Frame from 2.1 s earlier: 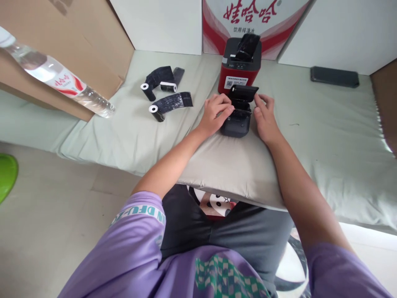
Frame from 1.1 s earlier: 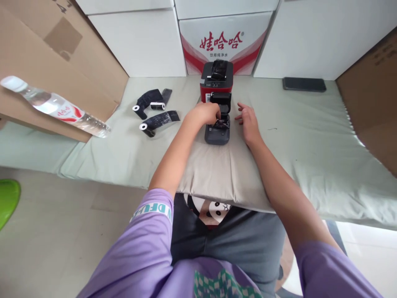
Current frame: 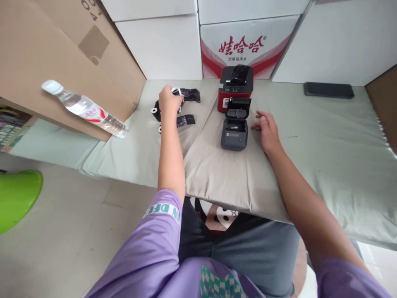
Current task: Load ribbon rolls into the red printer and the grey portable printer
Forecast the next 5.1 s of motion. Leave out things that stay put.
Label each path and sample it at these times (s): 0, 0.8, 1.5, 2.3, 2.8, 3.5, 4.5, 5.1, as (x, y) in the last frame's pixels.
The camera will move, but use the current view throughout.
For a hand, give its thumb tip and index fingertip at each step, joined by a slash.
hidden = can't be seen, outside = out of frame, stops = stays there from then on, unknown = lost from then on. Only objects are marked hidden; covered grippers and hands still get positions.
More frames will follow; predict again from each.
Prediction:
black ribbon roll with thin hollow core: (178, 94) (185, 106) stops
black ribbon roll with white core and streaked tail: (163, 130) hidden hidden (201, 102) (220, 113) (245, 113) (246, 116) (237, 120)
left hand: (183, 98)/(177, 95) (185, 100)/(179, 96) (178, 107)/(172, 102) (199, 92)/(195, 90) (229, 110)/(221, 110) (245, 109)/(239, 108) (227, 118)/(233, 113) (233, 121)/(237, 115)
right hand: (262, 117)/(254, 112) (259, 118)/(254, 113) (259, 118)/(253, 114) (260, 115)/(254, 114) (260, 117)/(253, 114) (244, 128)/(249, 109) (243, 122)/(246, 114) (238, 123)/(239, 117)

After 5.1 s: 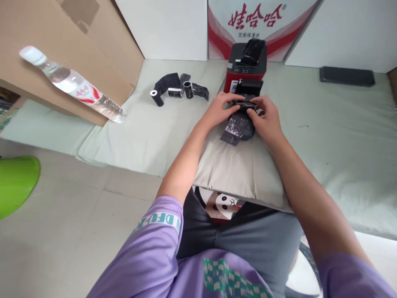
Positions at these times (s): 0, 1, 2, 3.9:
grey portable printer: (242, 118) (243, 120) (242, 123) (278, 98)
left hand: (241, 107)/(245, 101) (238, 120)/(242, 113) (241, 110)/(244, 103) (235, 101)/(239, 97)
right hand: (246, 110)/(248, 103) (263, 94)/(257, 87) unknown

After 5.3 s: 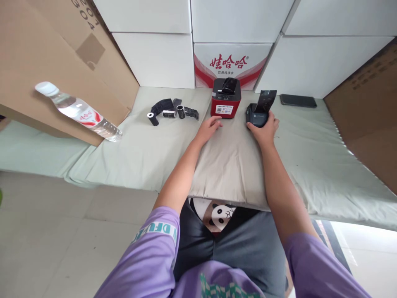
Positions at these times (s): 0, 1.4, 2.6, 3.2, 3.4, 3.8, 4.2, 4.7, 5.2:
red printer with black lid: (226, 99) (226, 98) (227, 134) stops
left hand: (219, 121)/(222, 119) (217, 118)/(212, 106) (214, 127)/(218, 113) (215, 132)/(217, 112) (214, 132)/(216, 112) (212, 132)/(212, 112) (204, 124)/(207, 111) (223, 112)/(221, 111) (219, 129)/(223, 131)
right hand: (248, 126)/(268, 111) (248, 121)/(263, 103) (246, 119)/(236, 114) unknown

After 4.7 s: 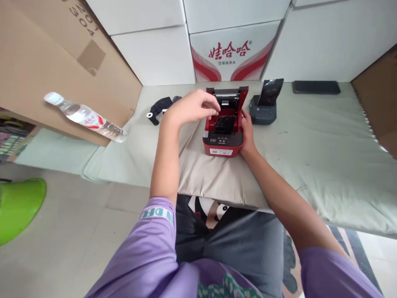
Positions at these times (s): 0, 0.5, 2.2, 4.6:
black ribbon roll with white core and glossy tail: (225, 125) (226, 126) (169, 116) (170, 119)
left hand: (218, 108)/(218, 107) (218, 126)/(223, 128) (173, 119)/(177, 114) unknown

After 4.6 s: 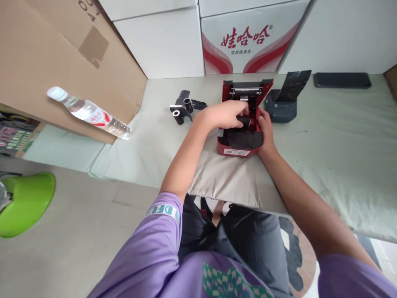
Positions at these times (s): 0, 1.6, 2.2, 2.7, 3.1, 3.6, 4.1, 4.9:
red printer with black lid: (241, 128) (240, 130) (241, 133) (241, 133) (241, 130) (240, 129) (239, 129) (244, 90)
right hand: (259, 116)/(255, 109) (260, 116)/(258, 103) (259, 118)/(266, 90) (273, 116)/(259, 108) (256, 117)/(259, 99) (256, 118)/(255, 98) (255, 120)/(257, 101) (236, 101)/(254, 83)

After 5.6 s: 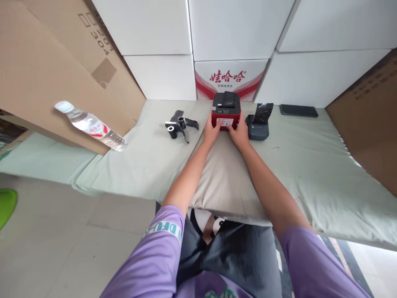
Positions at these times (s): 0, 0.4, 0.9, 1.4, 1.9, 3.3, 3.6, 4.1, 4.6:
grey portable printer: (257, 128) (256, 126) (240, 140) (229, 144) stops
left hand: (223, 117)/(214, 107) (221, 119)/(214, 111) (218, 130)/(222, 129) (220, 130)/(224, 129) (216, 136)/(221, 135) (220, 136)/(222, 134) (218, 137)/(223, 136) (218, 135)/(219, 137) (219, 137)/(220, 139)
right hand: (226, 126)/(235, 111) (246, 131)/(270, 117) (230, 148)/(255, 124) (217, 156)/(239, 130) (220, 157)/(239, 127) (225, 162)/(242, 123) stops

